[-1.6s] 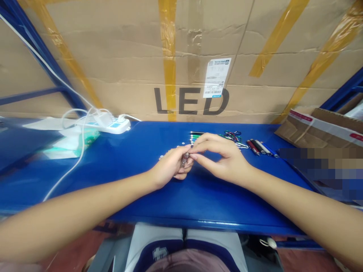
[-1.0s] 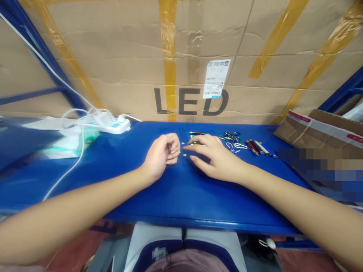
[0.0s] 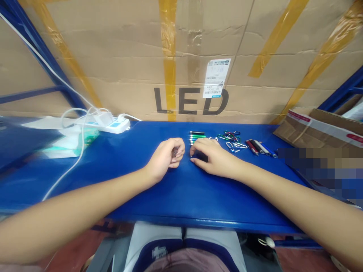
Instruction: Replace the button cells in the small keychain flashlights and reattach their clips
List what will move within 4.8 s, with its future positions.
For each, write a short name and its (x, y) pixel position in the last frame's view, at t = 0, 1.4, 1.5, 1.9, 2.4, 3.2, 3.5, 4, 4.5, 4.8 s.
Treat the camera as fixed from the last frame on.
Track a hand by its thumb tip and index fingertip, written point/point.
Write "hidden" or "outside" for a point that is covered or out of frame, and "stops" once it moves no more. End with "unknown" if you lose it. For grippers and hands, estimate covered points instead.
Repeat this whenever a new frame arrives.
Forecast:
silver keychain flashlight: (174, 153) (181, 154) (183, 155) (192, 152) (188, 161) (193, 159) (195, 159) (195, 163) (198, 158) (196, 158)
silver end cap with ring: hidden (198, 145) (195, 147) (196, 148) (193, 156) (200, 151) (200, 154) stops
left hand: (183, 144)/(178, 153) (188, 139)/(189, 156) (190, 139)/(191, 158) (197, 143)/(195, 158) (195, 150)/(188, 163) (201, 151)/(206, 162) (201, 153)/(204, 167) (200, 158)/(204, 168) (203, 157)/(201, 168) (197, 160)/(198, 165)
right hand: (193, 159)/(192, 157) (203, 144)/(197, 145) (200, 148)/(193, 150) (202, 149)/(199, 146) (195, 158)/(201, 165) (202, 150)/(207, 162) (203, 155)/(206, 164) (204, 156)/(209, 166) (201, 157)/(205, 168) (194, 157)/(207, 166)

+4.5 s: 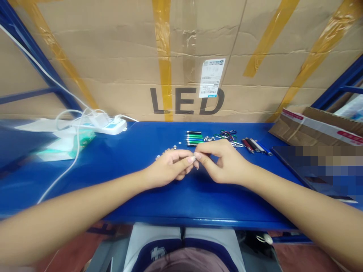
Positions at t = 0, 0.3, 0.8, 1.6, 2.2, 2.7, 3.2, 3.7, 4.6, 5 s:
silver keychain flashlight: (192, 158) (190, 157) (186, 153) (189, 155) (246, 143) stops
black keychain flashlight: (192, 144) (192, 144) (192, 144) (192, 144) (192, 144) (195, 145) (186, 148) (163, 135) (169, 138) (170, 142)
left hand: (198, 156)/(197, 168) (192, 160)/(194, 164) (193, 154)/(196, 154) (195, 158)/(189, 159) (188, 154)/(190, 158) (184, 152)/(189, 153) (187, 150)/(190, 144) (167, 134)/(171, 140) (174, 136)/(174, 142) (170, 131)/(173, 143)
right hand: (196, 157)/(200, 168) (190, 157)/(203, 166) (188, 149)/(202, 157) (196, 157)/(195, 159) (251, 152)/(247, 151) (204, 144)/(203, 143) (197, 149)/(196, 148) (192, 152)/(185, 142) (182, 166)/(178, 165) (184, 167)/(182, 169)

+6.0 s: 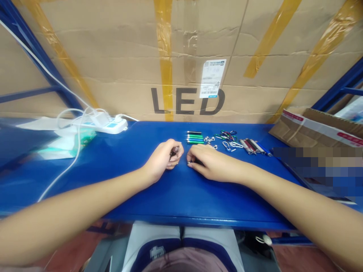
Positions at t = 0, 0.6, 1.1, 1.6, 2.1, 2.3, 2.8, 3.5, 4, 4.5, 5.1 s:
black keychain flashlight: (173, 153) (183, 157) (180, 155) (168, 155) (172, 153) (171, 151) (173, 147) (181, 158) (178, 156) (172, 152) (176, 154)
button cell: (189, 162) (188, 148) hidden hidden hidden hidden hidden hidden hidden hidden hidden
button cell: hidden hidden hidden hidden hidden (181, 165) (183, 166) (185, 150) hidden hidden hidden
left hand: (180, 145)/(177, 156) (186, 148)/(191, 164) (185, 145)/(180, 163) (171, 144)/(168, 156) (176, 146)/(172, 159) (174, 142)/(172, 158) (175, 140)/(178, 151) (186, 148)/(188, 160) (184, 145)/(181, 162) (178, 141)/(174, 158) (181, 142)/(178, 160)
right hand: (190, 164)/(191, 164) (191, 149)/(191, 149) (196, 145)/(189, 144) (186, 166)/(178, 158) (187, 165)/(180, 161) (187, 165)/(182, 163) (184, 168)/(183, 167) (189, 149)/(188, 151) (193, 148)/(186, 145) (184, 166)/(183, 165) (191, 148)/(192, 149)

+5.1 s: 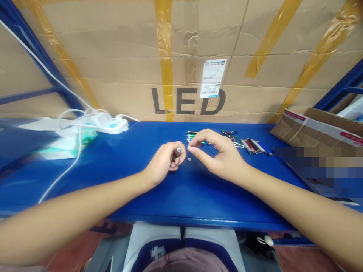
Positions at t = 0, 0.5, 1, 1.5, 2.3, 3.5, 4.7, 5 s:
black keychain flashlight: (176, 154) (175, 154) (175, 154) (182, 162) (160, 136) (176, 157) (185, 151) (185, 150)
left hand: (182, 142)/(179, 160) (181, 141)/(178, 160) (182, 141)/(178, 159) (188, 144)/(187, 168) (158, 124)/(166, 135) (182, 145)/(180, 156) (193, 144)/(189, 152) (195, 145)/(188, 154)
right hand: (191, 148)/(192, 149) (196, 156)/(195, 158) (192, 157)/(191, 158) (184, 160)/(187, 157) (197, 157)/(197, 158) (214, 136)/(205, 132) (193, 149)/(191, 143) (193, 152)/(190, 148)

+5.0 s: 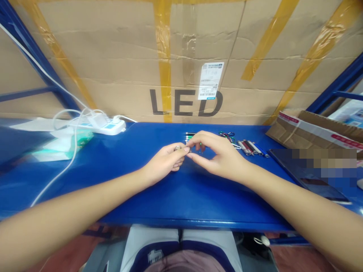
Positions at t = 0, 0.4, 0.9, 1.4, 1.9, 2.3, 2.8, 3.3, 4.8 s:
black keychain flashlight: (183, 152) (185, 156) (187, 160) (188, 157) (189, 160) (186, 164) (190, 164) (185, 156) (181, 159)
silver end cap with ring: (188, 150) (189, 154) (194, 153) (194, 152) (194, 156) (194, 158) (196, 160) (193, 153) (192, 155)
left hand: (193, 147)/(186, 155) (190, 148)/(187, 160) (194, 152)/(191, 168) (195, 154)/(196, 159) (197, 154)/(199, 163) (196, 156)/(198, 166) (198, 159)/(200, 171) (190, 158)/(195, 158) (190, 158)/(193, 160)
right hand: (191, 153)/(188, 150) (192, 156)/(195, 162) (196, 150)/(203, 160) (197, 153)/(202, 159) (200, 155)/(201, 163) (198, 155)/(199, 165) (202, 158)/(202, 168) (192, 153)/(201, 164) (187, 148)/(199, 164)

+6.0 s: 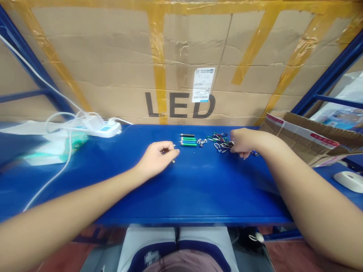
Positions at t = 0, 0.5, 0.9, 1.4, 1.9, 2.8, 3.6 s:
green keychain flashlight: (189, 144) (189, 144) (189, 144) (189, 144) (189, 144) (186, 148) (179, 151)
left hand: (180, 149)/(171, 158) (180, 147)/(172, 152) (178, 146)/(173, 153) (171, 142)/(169, 146) (173, 141)/(169, 149) (169, 161)/(169, 163) (181, 156)/(179, 146)

